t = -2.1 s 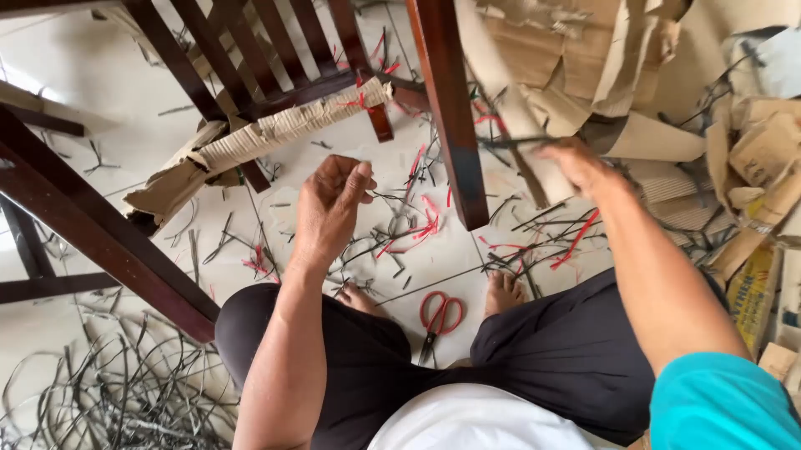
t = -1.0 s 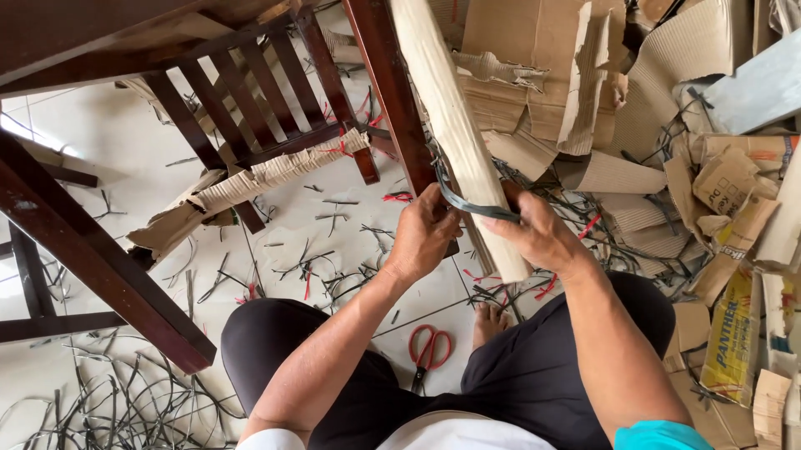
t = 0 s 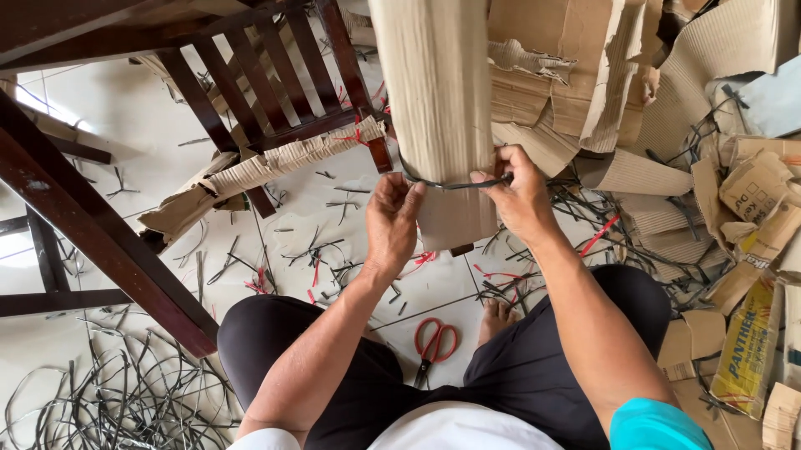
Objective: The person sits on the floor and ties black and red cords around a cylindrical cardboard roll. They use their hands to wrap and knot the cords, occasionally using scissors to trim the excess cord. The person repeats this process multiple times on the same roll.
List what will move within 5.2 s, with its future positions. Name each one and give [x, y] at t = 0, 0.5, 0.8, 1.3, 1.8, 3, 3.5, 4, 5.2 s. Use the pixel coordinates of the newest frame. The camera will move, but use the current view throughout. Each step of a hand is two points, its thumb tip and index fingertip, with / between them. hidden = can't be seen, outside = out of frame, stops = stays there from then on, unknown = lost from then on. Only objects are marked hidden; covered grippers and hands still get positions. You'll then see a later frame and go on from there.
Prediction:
corrugated cardboard wrap: [438, 112] [415, 115] [422, 119] [426, 125] [423, 123] [430, 130] [431, 133] [430, 135] [430, 122]
black plastic cord: [451, 185] [416, 191] [425, 228] [431, 235] [419, 254] [493, 222] [536, 196] [477, 208] [475, 213]
left hand: [419, 185]/[413, 187] [409, 201]/[399, 195] [439, 201]/[422, 185] [432, 191]/[463, 191] [427, 201]/[428, 207] [432, 203]/[461, 210] [431, 202]/[461, 208] [435, 201]/[460, 203] [440, 210]/[445, 229]
right hand: [471, 176]/[487, 163] [462, 171]/[466, 160] [462, 175]/[464, 166] [461, 174]/[460, 158] [433, 195]/[454, 169] [548, 151]/[528, 156] [569, 191]/[566, 188] [479, 198]/[461, 185] [472, 212]/[465, 204]

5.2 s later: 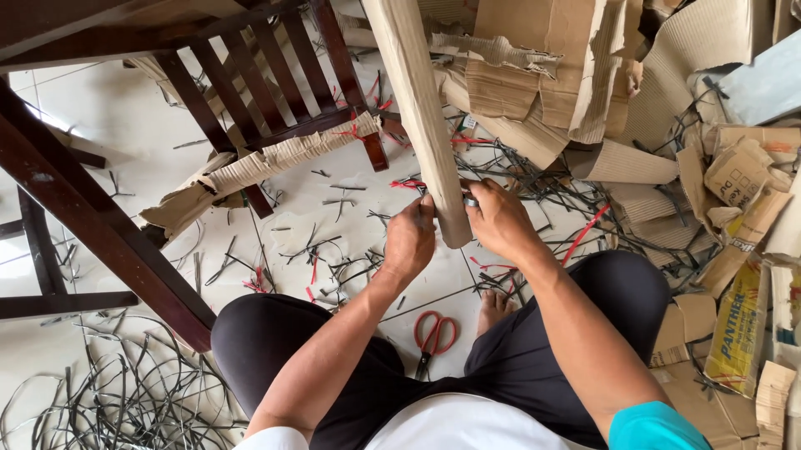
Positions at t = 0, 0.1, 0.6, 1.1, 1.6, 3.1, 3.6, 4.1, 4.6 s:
black plastic cord: [468, 200] [433, 226] [458, 194] [461, 207] [457, 231] [451, 224] [458, 216] [453, 214] [451, 214]
left hand: [434, 198]/[439, 218] [430, 199]/[420, 218] [455, 218]/[446, 223] [463, 235]/[463, 208] [465, 236]/[455, 199] [457, 207]/[465, 200] [454, 202]/[457, 199] [446, 200]/[452, 199] [446, 199]/[447, 202]
right hand: [465, 199]/[458, 191] [467, 199]/[460, 192] [478, 194]/[460, 185] [481, 196]/[460, 184] [489, 198]/[470, 184] [468, 216]/[465, 214] [464, 207]/[459, 180] [460, 191]/[466, 189] [460, 188]/[451, 180]

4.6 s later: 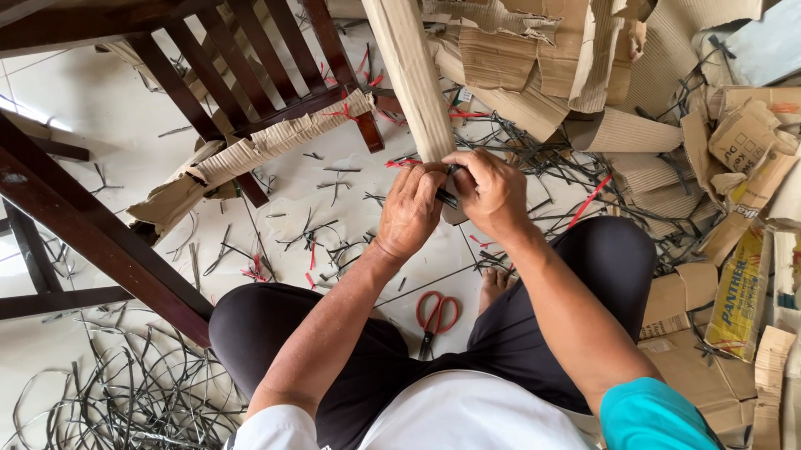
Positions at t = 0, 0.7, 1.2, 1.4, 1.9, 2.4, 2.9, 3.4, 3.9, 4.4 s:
black plastic cord: [447, 195] [450, 189] [449, 185] [450, 185] [448, 184] [447, 188] [447, 175] [444, 181] [440, 172] [446, 171]
left hand: [441, 179]/[442, 182] [439, 180]/[443, 181] [439, 181]/[439, 180] [438, 181]/[440, 182] [438, 185]/[441, 184] [438, 189]/[441, 185] [423, 192]/[423, 188] [426, 189]/[434, 197] [414, 174]/[419, 186] [439, 178]/[452, 194]
right hand: [456, 166]/[445, 159] [460, 175]/[460, 170] [468, 185]/[472, 177] [461, 184]/[466, 179] [455, 168]/[459, 165] [454, 169]/[452, 168] [504, 142]/[492, 159] [497, 167]/[487, 173] [509, 137]/[494, 150] [478, 118]/[468, 129]

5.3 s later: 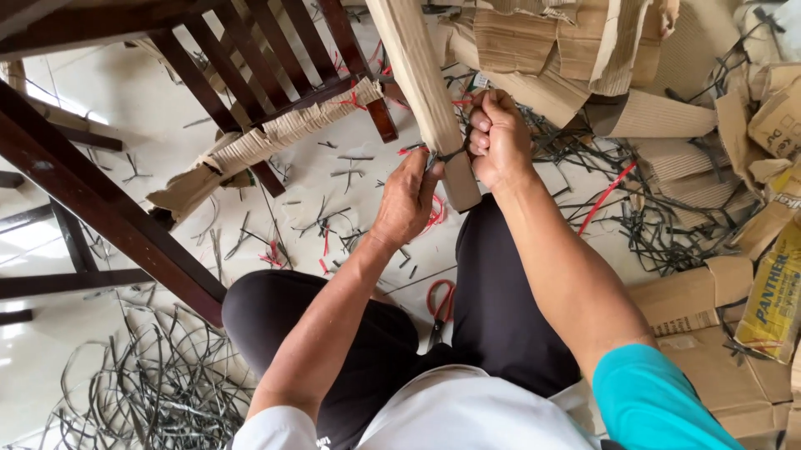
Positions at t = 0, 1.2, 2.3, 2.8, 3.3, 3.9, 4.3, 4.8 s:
black plastic cord: [447, 155] [441, 156] [449, 154] [450, 155] [429, 150] [445, 163] [442, 165] [453, 159]
left hand: [438, 166]/[431, 175] [434, 167]/[417, 182] [442, 157]/[432, 154] [433, 165]/[434, 176] [430, 159]/[431, 174] [413, 142]/[425, 156] [422, 136]/[433, 164] [428, 147]/[431, 161]
right hand: [492, 89]/[482, 102] [484, 93]/[477, 104] [461, 134]/[456, 140] [486, 162]/[491, 167] [434, 186]/[440, 190] [411, 197]/[427, 207] [461, 128]/[468, 160] [503, 141]/[503, 171]

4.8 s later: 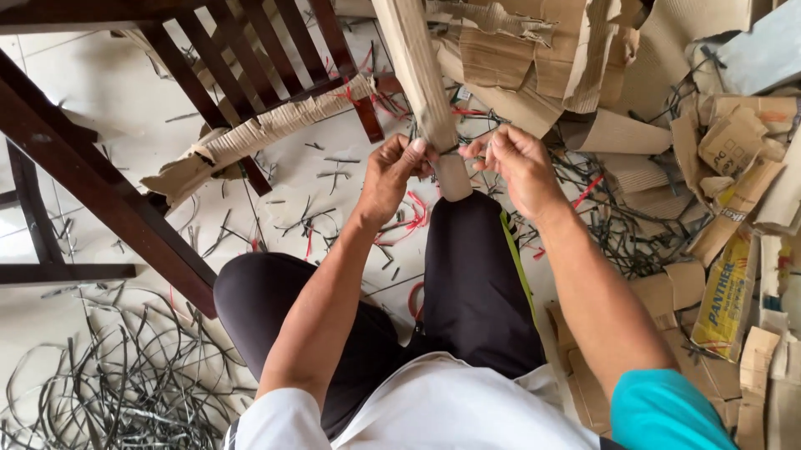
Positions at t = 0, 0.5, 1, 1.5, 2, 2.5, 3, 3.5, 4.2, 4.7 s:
left hand: [422, 139]/[423, 154] [445, 169]/[446, 161] [438, 163]/[443, 155] [435, 161]/[438, 151] [432, 160]/[435, 155] [430, 161]/[433, 155] [427, 159]/[431, 153] [439, 161]/[435, 149] [432, 159]/[424, 141] [436, 171]/[418, 139]
right hand: [493, 134]/[492, 161] [431, 183]/[443, 189] [460, 158]/[453, 146] [447, 167]/[446, 153] [468, 148]/[463, 150] [446, 167]/[453, 157] [557, 148]/[565, 149] [452, 174]/[454, 138] [443, 164]/[436, 149] [450, 163]/[448, 166]

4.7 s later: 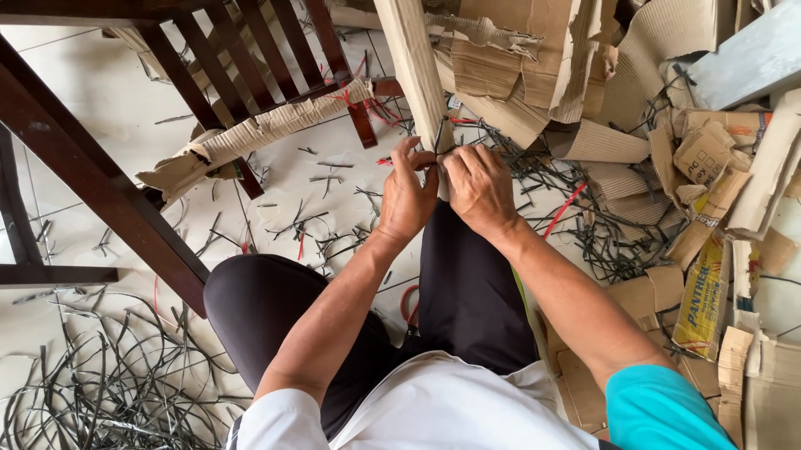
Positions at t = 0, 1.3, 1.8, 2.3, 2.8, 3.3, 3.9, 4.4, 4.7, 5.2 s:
left hand: [434, 171]/[418, 140] [427, 163]/[425, 158] [430, 166]/[425, 170] [417, 168]/[418, 169] [409, 154]/[411, 164] [399, 138]/[404, 159] [386, 139]/[391, 155] [438, 163]/[428, 161] [424, 162]/[424, 170] [364, 161]/[365, 171]
right hand: [449, 162]/[446, 165] [439, 157]/[436, 157] [437, 156]/[438, 156] [468, 152]/[477, 155] [481, 126]/[476, 143] [483, 113]/[471, 130] [494, 108]/[491, 120] [470, 176]/[466, 164] [466, 197]/[472, 170] [505, 225]/[504, 221]

